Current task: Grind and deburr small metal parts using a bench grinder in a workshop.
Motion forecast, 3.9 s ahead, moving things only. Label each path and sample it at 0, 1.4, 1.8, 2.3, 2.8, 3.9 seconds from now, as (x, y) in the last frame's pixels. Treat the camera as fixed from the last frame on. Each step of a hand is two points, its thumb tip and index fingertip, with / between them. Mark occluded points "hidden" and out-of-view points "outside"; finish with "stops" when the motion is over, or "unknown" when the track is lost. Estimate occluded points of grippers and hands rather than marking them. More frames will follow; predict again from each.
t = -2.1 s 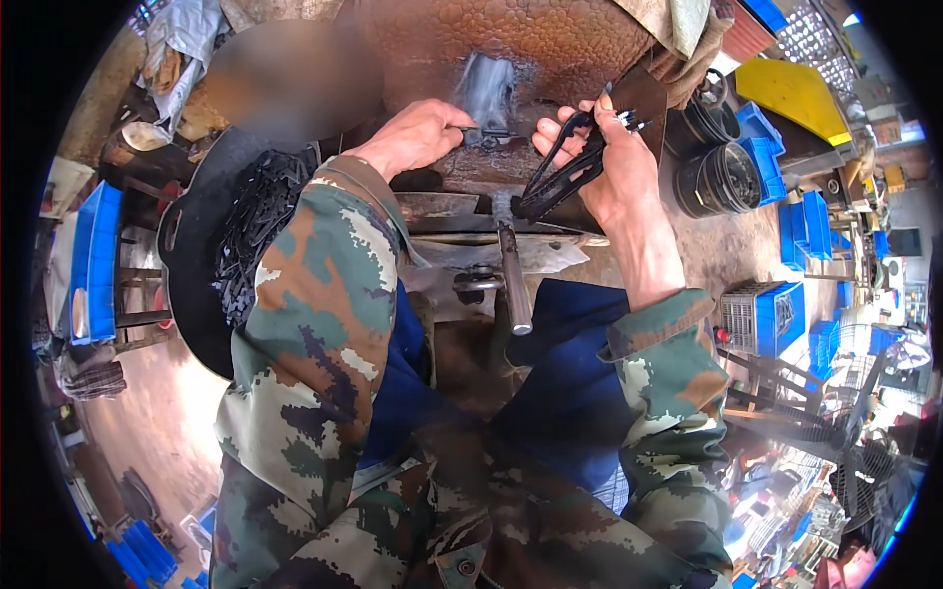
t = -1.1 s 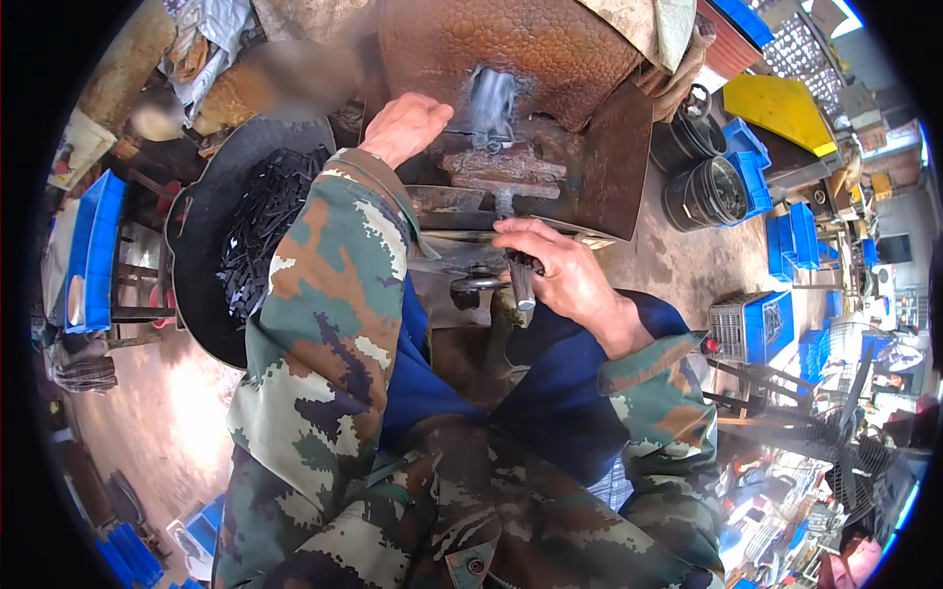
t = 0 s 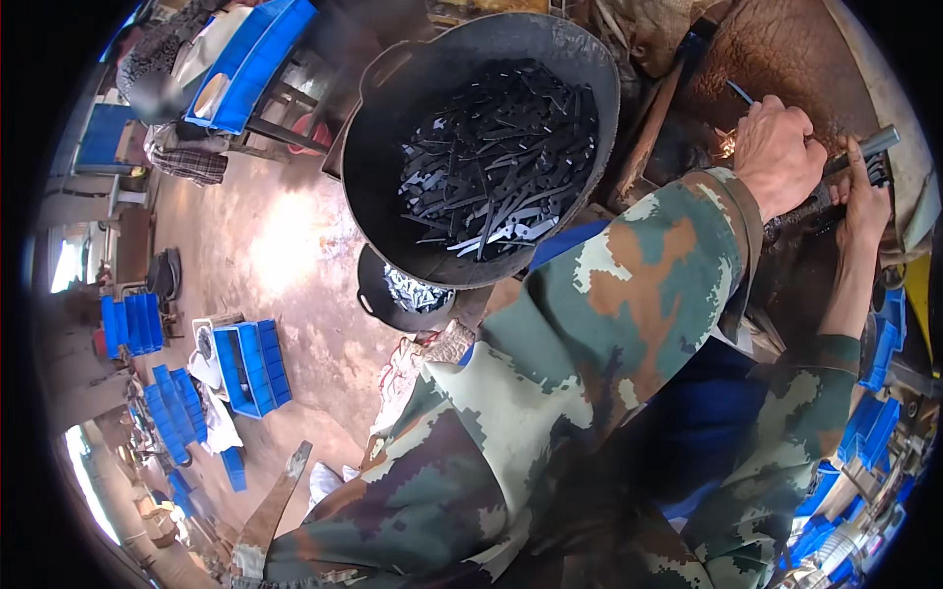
bundle of dark metal blades with ground tips: (877, 169) (827, 214) (825, 212) (826, 212) (825, 212) hidden
handful of dark metal blade blanks: hidden hidden hidden (399, 185) (446, 192) (441, 179)
left hand: (813, 148)/(801, 138) (403, 125)/(398, 120) (390, 195)/(395, 184) (399, 202)/(394, 190) (453, 210)/(446, 188) (436, 186)/(445, 180)

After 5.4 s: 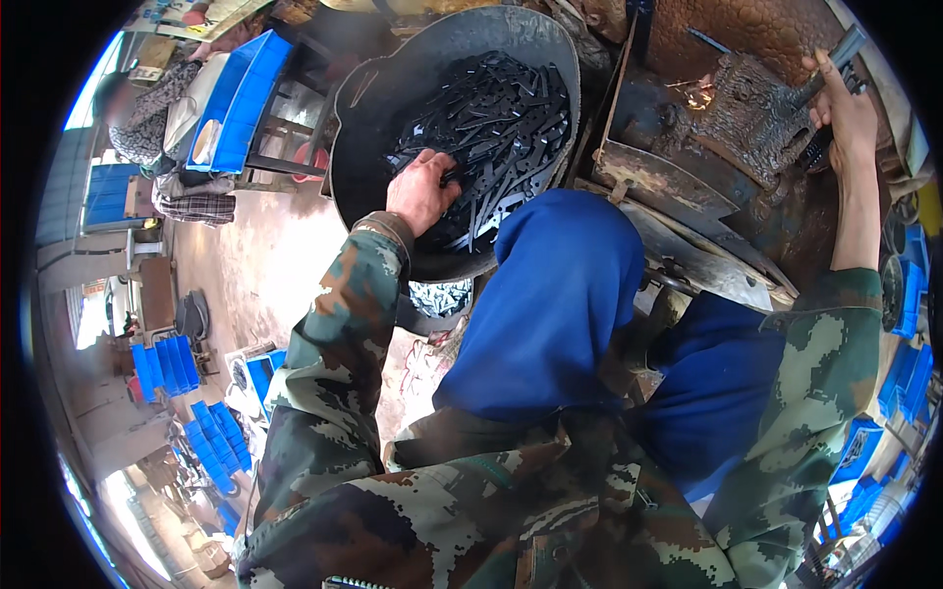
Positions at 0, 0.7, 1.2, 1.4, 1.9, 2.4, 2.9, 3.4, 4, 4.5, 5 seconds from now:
hinged grinding jig with metal lever handle: (806, 91) (803, 91) (797, 100) (764, 75) (770, 77) (767, 81) (764, 85) (790, 94) (752, 243) (739, 241) (739, 241)
bundle of dark metal blades with ground tips: (818, 146) (816, 138) hidden hidden hidden hidden hidden (822, 101) (837, 167) (841, 231) (822, 201)
handful of dark metal blade blanks: (448, 175) (451, 125) (690, 39) outside (750, 43) (750, 34) (750, 25) (751, 18) (756, 79) (729, 108) (783, 98)
single dark metal blade: (709, 41) (709, 41) (709, 41) (709, 41) (709, 41) (709, 41) (709, 41) (709, 41) (709, 41) (709, 41) (808, 129)
left hand: (456, 188)/(451, 168) (448, 155)/(469, 152) (689, 61)/(704, 77) outside/(781, 24) (734, 37)/(750, 61) (736, 66)/(738, 71) (746, 49)/(751, 55) (762, 50)/(762, 41) (754, 99)/(736, 97) (714, 124)/(708, 118) (796, 130)/(783, 141)
right hand: (815, 55)/(805, 62) (816, 52)/(804, 60) (805, 55)/(801, 61) (784, 29)/(789, 33) (790, 51)/(801, 53) (769, 49)/(779, 41) (784, 38)/(798, 50) (806, 50)/(805, 61) (744, 285)/(747, 254) (831, 185)/(823, 179) (824, 141)/(816, 141)

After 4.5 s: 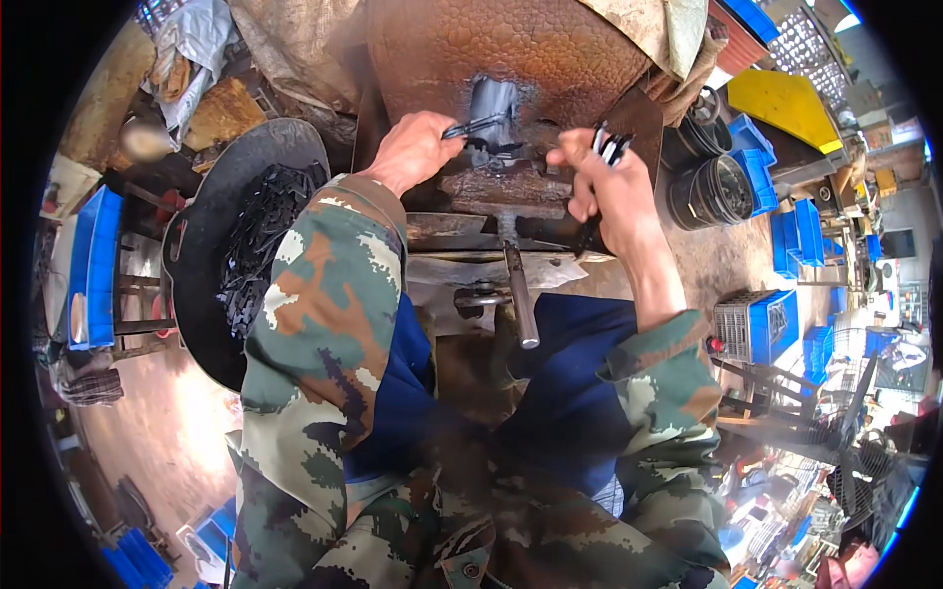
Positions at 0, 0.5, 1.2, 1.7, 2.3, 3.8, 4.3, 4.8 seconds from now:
hinged grinding jig with metal lever handle: (508, 239) (508, 239) (508, 239) (508, 239) (531, 230) hidden hidden hidden
bundle of dark metal blades with ground tips: (600, 177) (566, 164) (593, 198) (589, 214) (580, 270) hidden hidden hidden
handful of dark metal blade blanks: (469, 128) (492, 97) (480, 136) (469, 125) (474, 79) hidden hidden hidden
single dark metal blade: (498, 149) (555, 103) (585, 160) hidden hidden hidden hidden hidden
left hand: (458, 149)/(454, 146) (511, 119)/(509, 134) (464, 154)/(465, 156) (460, 137)/(452, 134) (460, 93)/(458, 103) (476, 66)/(471, 74) (461, 69)/(457, 77) (482, 84)/(476, 89)
right hand: (570, 143)/(563, 143) (546, 110)/(540, 115) (612, 132)/(592, 144) (554, 202)/(551, 194) (540, 282)/(538, 248) unknown

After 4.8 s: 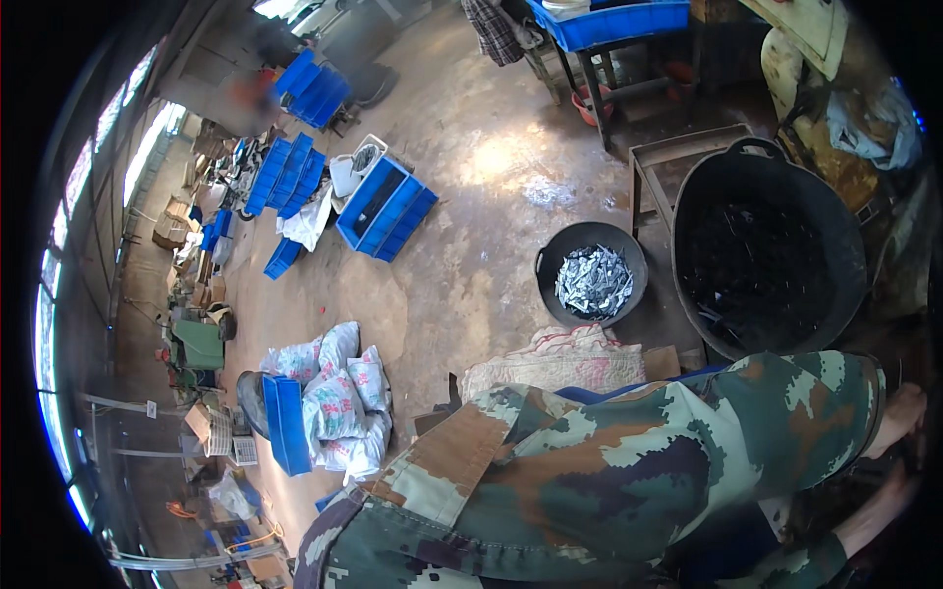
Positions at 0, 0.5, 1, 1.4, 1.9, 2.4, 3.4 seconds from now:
bundle of dark metal blades with ground tips: hidden hidden hidden hidden hidden (844, 563) outside
left hand: (899, 441)/(895, 434) (896, 448)/(893, 441) (891, 462)/(888, 454) (894, 467)/(892, 459) unknown

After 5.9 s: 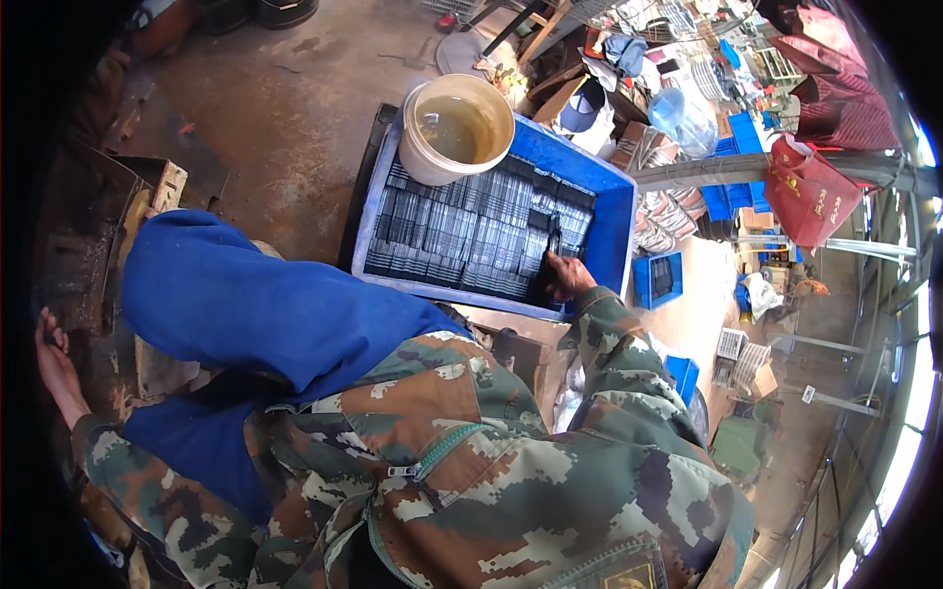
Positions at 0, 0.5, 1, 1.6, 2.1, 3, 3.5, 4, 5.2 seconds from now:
hinged grinding jig with metal lever handle: (74, 280) (74, 280) (74, 280) (74, 280) (60, 253) hidden hidden (65, 277) (109, 323)
bundle of dark metal blades with ground tips: (553, 250) (549, 251) (574, 237) hidden hidden hidden hidden hidden hidden
right hand: (545, 280)/(548, 264) (551, 245)/(557, 243) (546, 239)/(555, 236) (259, 59)/(253, 49) unknown

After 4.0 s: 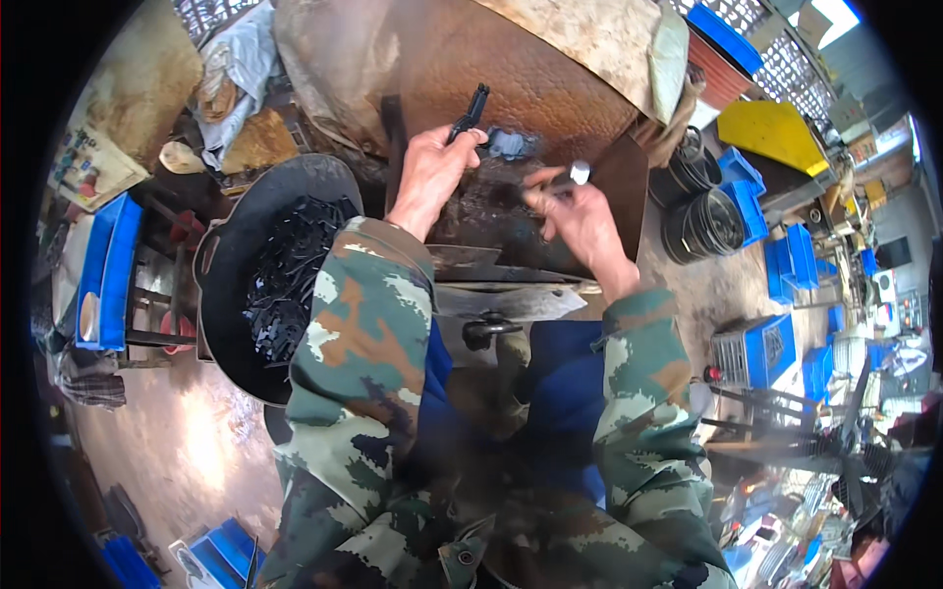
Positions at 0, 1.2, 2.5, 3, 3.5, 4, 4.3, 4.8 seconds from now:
hinged grinding jig with metal lever handle: (542, 188) (521, 273) (521, 273) (520, 272) (529, 197) (544, 140) (544, 134) (533, 135)
handful of dark metal blade blanks: (470, 115) (531, 163) (480, 166) (464, 154) (468, 121) (519, 120) (524, 117) (330, 161)
single dark metal blade: hidden (562, 167) (584, 220) (581, 180) (578, 141) (573, 103) (571, 102) hidden
single dark metal blade: hidden hidden (493, 197) (485, 194) (469, 164) (452, 131) stops
left hand: (480, 135)/(484, 143) (529, 181)/(532, 197) (467, 178)/(458, 176) (451, 171)/(448, 181) (466, 139)/(458, 135) (506, 139)/(505, 143) (511, 139)/(509, 143) (335, 188)/(337, 194)
right hand: (532, 197)/(533, 186) (556, 177)/(547, 168) (557, 224)/(553, 223) (545, 316)/(519, 289) (535, 194)/(539, 178) (548, 105)/(550, 105) (549, 106)/(550, 112) (539, 99)/(541, 97)

